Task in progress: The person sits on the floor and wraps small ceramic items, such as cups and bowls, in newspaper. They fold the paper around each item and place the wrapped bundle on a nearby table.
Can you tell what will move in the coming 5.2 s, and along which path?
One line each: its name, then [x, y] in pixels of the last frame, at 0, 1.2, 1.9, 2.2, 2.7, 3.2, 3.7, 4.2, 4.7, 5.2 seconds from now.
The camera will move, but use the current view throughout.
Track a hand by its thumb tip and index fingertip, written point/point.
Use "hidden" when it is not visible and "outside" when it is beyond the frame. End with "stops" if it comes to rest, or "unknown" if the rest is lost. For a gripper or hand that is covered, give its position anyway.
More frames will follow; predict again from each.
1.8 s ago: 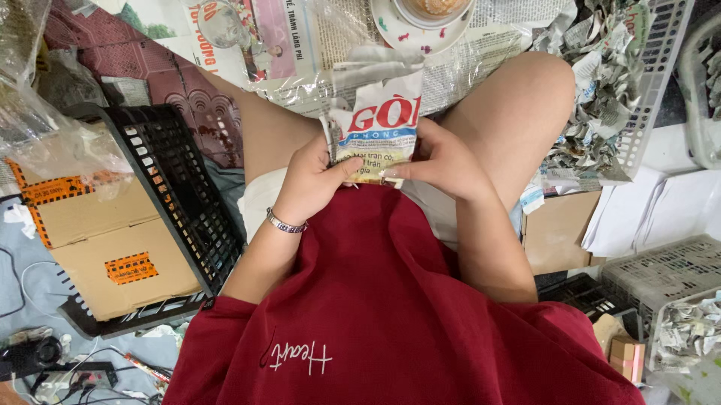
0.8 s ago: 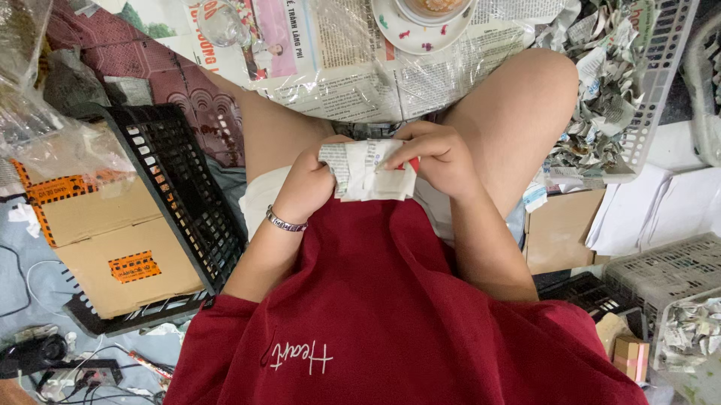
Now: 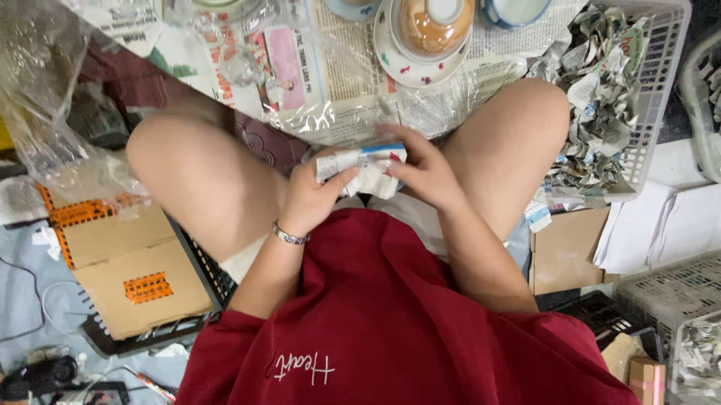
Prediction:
newspaper piece with red headline: [363, 168] [341, 64] [352, 75] [355, 89] [351, 91] [366, 88] stops
small clear stemmed glass: [240, 64] [246, 71] [293, 46] [312, 36] [329, 50] [341, 76] [296, 77] stops
left hand: [353, 170]/[352, 156] [274, 84]/[229, 53] [336, 72]/[365, 29] [335, 71]/[358, 28] [339, 84]/[339, 43] [334, 84]/[325, 54] [358, 92]/[360, 70] outside outside outside
right hand: [387, 166]/[383, 128] [352, 77]/[361, 92] [354, 103]/[354, 107] [356, 100]/[356, 106] [355, 127]/[354, 119] [431, 115]/[423, 94] [421, 53]/[415, 40] outside outside outside

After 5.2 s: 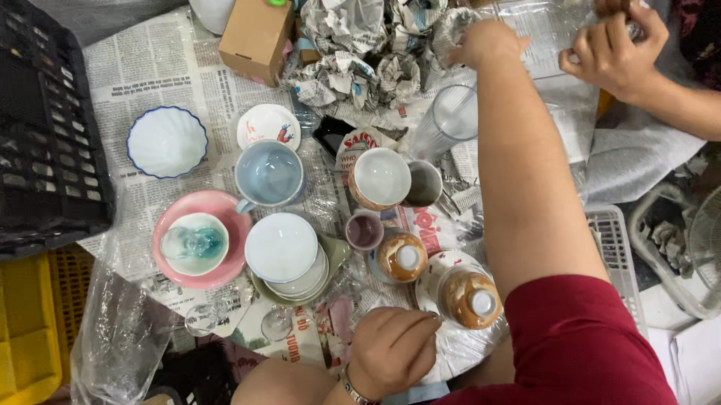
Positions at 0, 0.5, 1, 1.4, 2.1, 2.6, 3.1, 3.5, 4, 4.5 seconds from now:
newspaper sheet with blue headline: [453, 34] [452, 173] outside outside outside outside outside [389, 403] [389, 401] outside
blue and white ceramic cup: hidden hidden outside outside outside outside [542, 367] [530, 285] [515, 281] [524, 320]
left hand: [431, 330]/[434, 318] [396, 300]/[388, 264] outside/[415, 379] outside outside/[378, 390] [366, 400]/[372, 394] [337, 394]/[347, 398] [345, 392]/[351, 392] [348, 384]/[351, 386] outside
right hand: [448, 56]/[462, 38] [493, 111]/[490, 105] outside outside outside outside [562, 373]/[564, 365] [529, 294]/[535, 290] [509, 295]/[520, 281] outside

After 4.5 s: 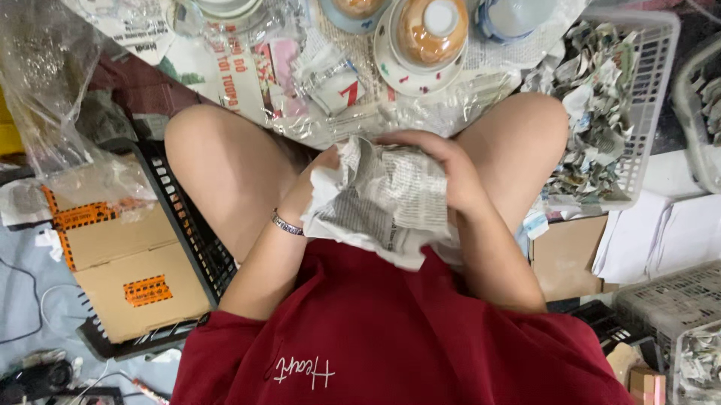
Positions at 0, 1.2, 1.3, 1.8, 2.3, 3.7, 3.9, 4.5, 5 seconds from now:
newspaper sheet with blue headline: [377, 200] [344, 212] [350, 209] [362, 215] [355, 207] [372, 169] [380, 170] [366, 168] [339, 166]
left hand: [340, 164]/[349, 157] [277, 176]/[276, 162] [283, 181]/[280, 165] [304, 207]/[293, 155] [301, 198]/[299, 165] [313, 182]/[318, 174] [323, 184]/[329, 180] [302, 185]/[305, 171] [313, 182]/[309, 158]
right hand: [401, 173]/[399, 138] [397, 175]/[392, 162] [400, 172]/[394, 165] [409, 182]/[409, 173] [411, 163]/[406, 154] [437, 131]/[444, 139] [442, 129]/[447, 141] [465, 119]/[445, 127] [444, 172]/[417, 130]

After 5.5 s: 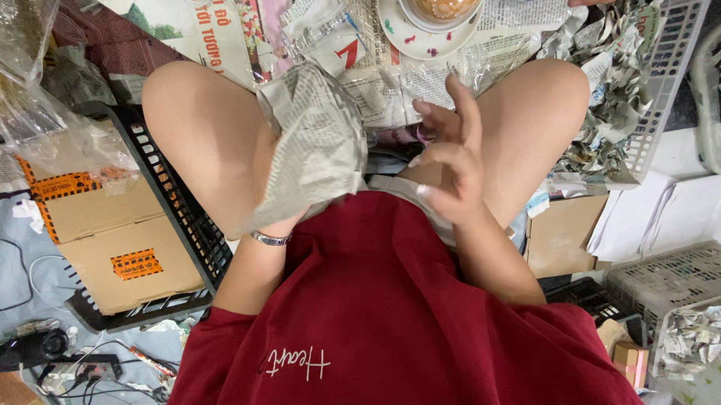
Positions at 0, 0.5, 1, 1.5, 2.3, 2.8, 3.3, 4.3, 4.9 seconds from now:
newspaper sheet with blue headline: [312, 144] [324, 171] [361, 196] [364, 154] [376, 134] [369, 151] [374, 163] [372, 183] [368, 110]
left hand: [322, 142]/[323, 122] [279, 133]/[272, 124] [316, 154]/[321, 138] [317, 146]/[304, 60] [350, 149]/[338, 101] [345, 155]/[348, 125] [342, 160]/[354, 135] [366, 166]/[363, 154] [319, 138]/[261, 73]
right hand: [416, 188]/[420, 158] [459, 173]/[377, 180] [411, 154]/[419, 98] [401, 136]/[398, 109] [422, 118]/[415, 104] [414, 144]/[409, 124] [442, 154]/[422, 152] [379, 174]/[378, 163] [409, 141]/[405, 138]

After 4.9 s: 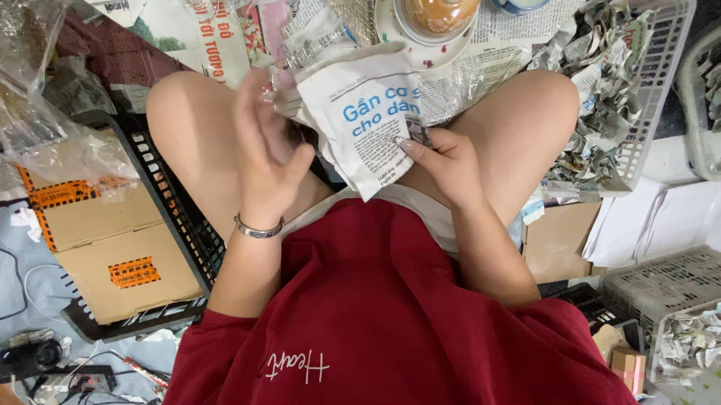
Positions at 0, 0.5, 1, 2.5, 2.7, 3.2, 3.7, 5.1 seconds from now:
small clear stemmed glass: [319, 39] [319, 39] [319, 39] [319, 39] [319, 39] [331, 55] [364, 56] [308, 44]
newspaper sheet with blue headline: [366, 118] [356, 118] [368, 147] [366, 158] [340, 151] [249, 47] [305, 58] [332, 37]
left hand: [320, 145]/[264, 83] [358, 168]/[346, 133] [351, 169]/[359, 162] [354, 174]/[322, 110] [333, 159]/[329, 142] [253, 73]/[271, 64] [292, 74]/[301, 70] [304, 71]/[283, 54]
right hand: [406, 149]/[402, 145] [395, 156]/[391, 143] [397, 159]/[388, 141] [386, 140]/[383, 128] [358, 124]/[350, 102] [340, 80]/[344, 53] [367, 92]/[375, 88] [324, 73]/[335, 41]

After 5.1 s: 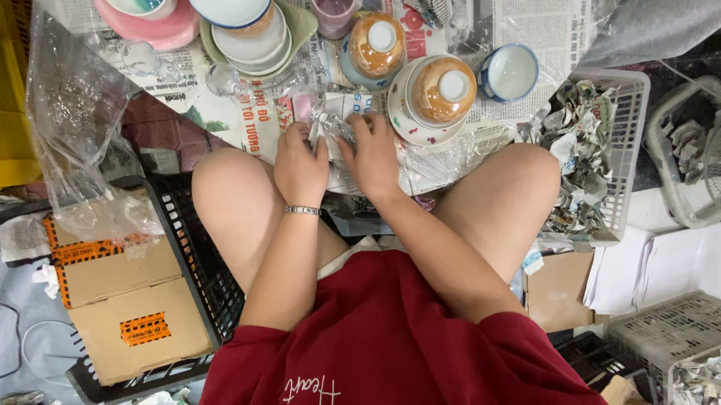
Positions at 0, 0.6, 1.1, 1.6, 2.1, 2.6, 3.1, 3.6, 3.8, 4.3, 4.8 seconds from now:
small clear stemmed glass: [329, 121] [334, 170] stops
newspaper sheet with blue headline: [347, 115] [349, 160] stops
newspaper-wrapped bundle with blue lettering: hidden hidden outside outside [351, 130] [356, 209] [360, 226] [364, 221] [365, 210] [374, 206] [363, 212]
left hand: [323, 141]/[306, 128] [339, 93]/[329, 72] [343, 77]/[335, 51] [337, 59]/[340, 45] [339, 139]/[335, 103] [361, 232]/[337, 183] [329, 217]/[346, 186] [322, 200]/[345, 184] [326, 208]/[328, 179] [374, 238]/[345, 189] [315, 202]/[335, 175]
right hand: [340, 142]/[350, 118] [399, 90]/[404, 44] outside outside [378, 180]/[363, 159] [371, 212]/[387, 197] [381, 229]/[392, 232] [406, 213]/[401, 232] [400, 210]/[409, 196] [389, 209]/[396, 185] [399, 223]/[404, 222]

